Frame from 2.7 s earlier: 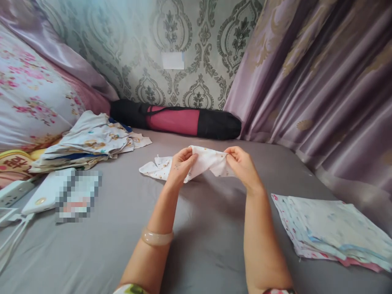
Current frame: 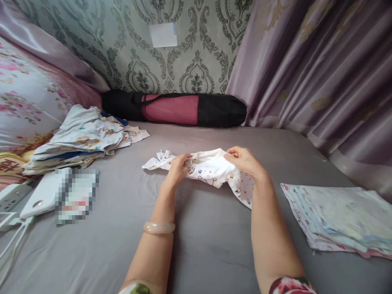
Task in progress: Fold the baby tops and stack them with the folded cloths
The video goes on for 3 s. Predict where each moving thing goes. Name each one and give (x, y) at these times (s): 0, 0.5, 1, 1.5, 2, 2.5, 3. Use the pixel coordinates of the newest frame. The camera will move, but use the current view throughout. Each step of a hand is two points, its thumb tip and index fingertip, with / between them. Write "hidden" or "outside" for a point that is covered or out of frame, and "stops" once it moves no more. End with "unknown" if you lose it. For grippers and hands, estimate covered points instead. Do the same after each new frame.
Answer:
white printed baby top: (206, 167) (205, 169) (202, 166) (206, 184) (208, 171) (210, 168) (208, 200)
left hand: (183, 165)/(192, 157) (190, 159)/(191, 159) (178, 149)/(179, 150) (184, 155)/(176, 152) (180, 130)/(180, 131) (172, 122)/(177, 122) (159, 138)/(158, 143)
right hand: (225, 156)/(225, 156) (224, 158)/(222, 158) (228, 153)/(223, 155) (248, 153)/(247, 155) (263, 125)/(257, 129) (259, 121)/(252, 126) (257, 149)/(250, 153)

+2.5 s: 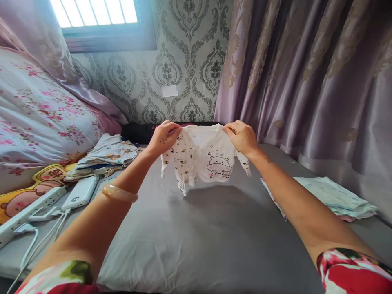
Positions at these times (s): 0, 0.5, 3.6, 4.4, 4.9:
white printed baby top: (202, 154) (201, 169) (199, 174) stops
left hand: (181, 129)/(183, 130) (175, 134)/(173, 139) (155, 161)/(155, 160) (184, 163)/(187, 162) (188, 166)/(188, 159)
right hand: (222, 126)/(222, 130) (221, 137)/(221, 142) (245, 162)/(243, 161) (218, 162)/(220, 159) (214, 163)/(215, 158)

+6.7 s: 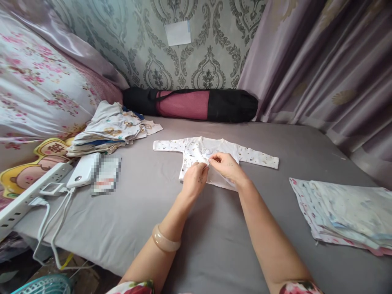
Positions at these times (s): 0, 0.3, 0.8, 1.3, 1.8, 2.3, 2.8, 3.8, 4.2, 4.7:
left hand: (207, 168)/(208, 170) (211, 184)/(214, 180) (181, 168)/(179, 170) (185, 172)/(180, 176) (181, 168)/(184, 165) (182, 166)/(182, 169) (180, 168)/(180, 168) (203, 169)/(199, 171) (198, 168)/(199, 171) (199, 170)/(201, 163)
right hand: (210, 161)/(208, 162) (207, 165)/(205, 168) (232, 166)/(236, 172) (233, 184)/(241, 185) (237, 176)/(246, 182) (207, 147)/(208, 147) (207, 147)/(207, 146) (213, 150)/(211, 149) (212, 146)/(210, 146) (211, 151)/(212, 144)

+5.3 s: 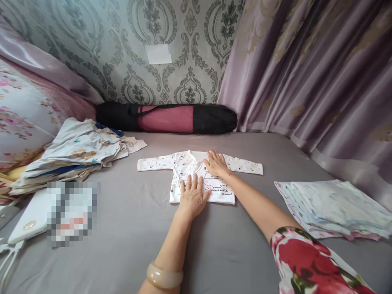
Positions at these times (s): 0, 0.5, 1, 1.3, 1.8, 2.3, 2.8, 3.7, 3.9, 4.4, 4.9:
left hand: (209, 190)/(202, 178) (207, 190)/(202, 179) (203, 190)/(202, 180) (205, 189)/(203, 180) (204, 190)/(203, 181) (204, 190)/(203, 181) (189, 181)/(192, 175) (188, 183)/(187, 175) (192, 183)/(186, 175) (160, 179)/(163, 170) (163, 179)/(165, 175)
right hand: (204, 159)/(208, 153) (206, 160)/(205, 151) (212, 216)/(208, 196) (227, 173)/(220, 170) (220, 162)/(223, 155) (247, 167)/(247, 162) (208, 155)/(205, 157) (184, 159)/(181, 152) (179, 160)/(183, 152) (165, 164)/(167, 156) (178, 169)/(179, 173)

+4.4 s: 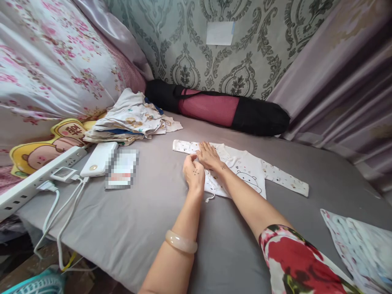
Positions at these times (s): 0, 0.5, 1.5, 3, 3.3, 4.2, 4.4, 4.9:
left hand: (194, 163)/(197, 155) (195, 164)/(197, 161) (204, 169)/(204, 161) (255, 173)/(255, 169) (262, 173)/(262, 164) (267, 179)/(263, 164) (263, 173)/(263, 157) (244, 147)/(237, 145)
right hand: (198, 150)/(200, 143) (212, 159)/(210, 163) (243, 173)/(244, 165) (302, 187)/(304, 183) (300, 186)/(303, 185) (292, 166)/(290, 163) (285, 166)/(281, 162) (250, 161)/(243, 155)

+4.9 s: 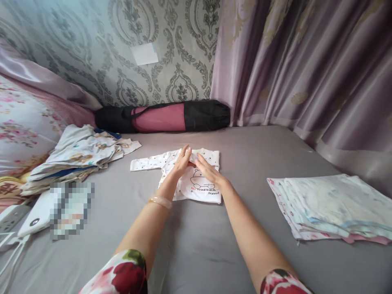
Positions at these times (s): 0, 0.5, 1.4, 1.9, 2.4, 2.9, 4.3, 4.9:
left hand: (190, 148)/(190, 146) (192, 158)/(192, 153) (188, 163)/(191, 152) (189, 160)/(192, 154) (193, 161)/(194, 156) (198, 160)/(190, 152) unknown
right hand: (194, 158)/(194, 154) (206, 161)/(207, 154) unknown

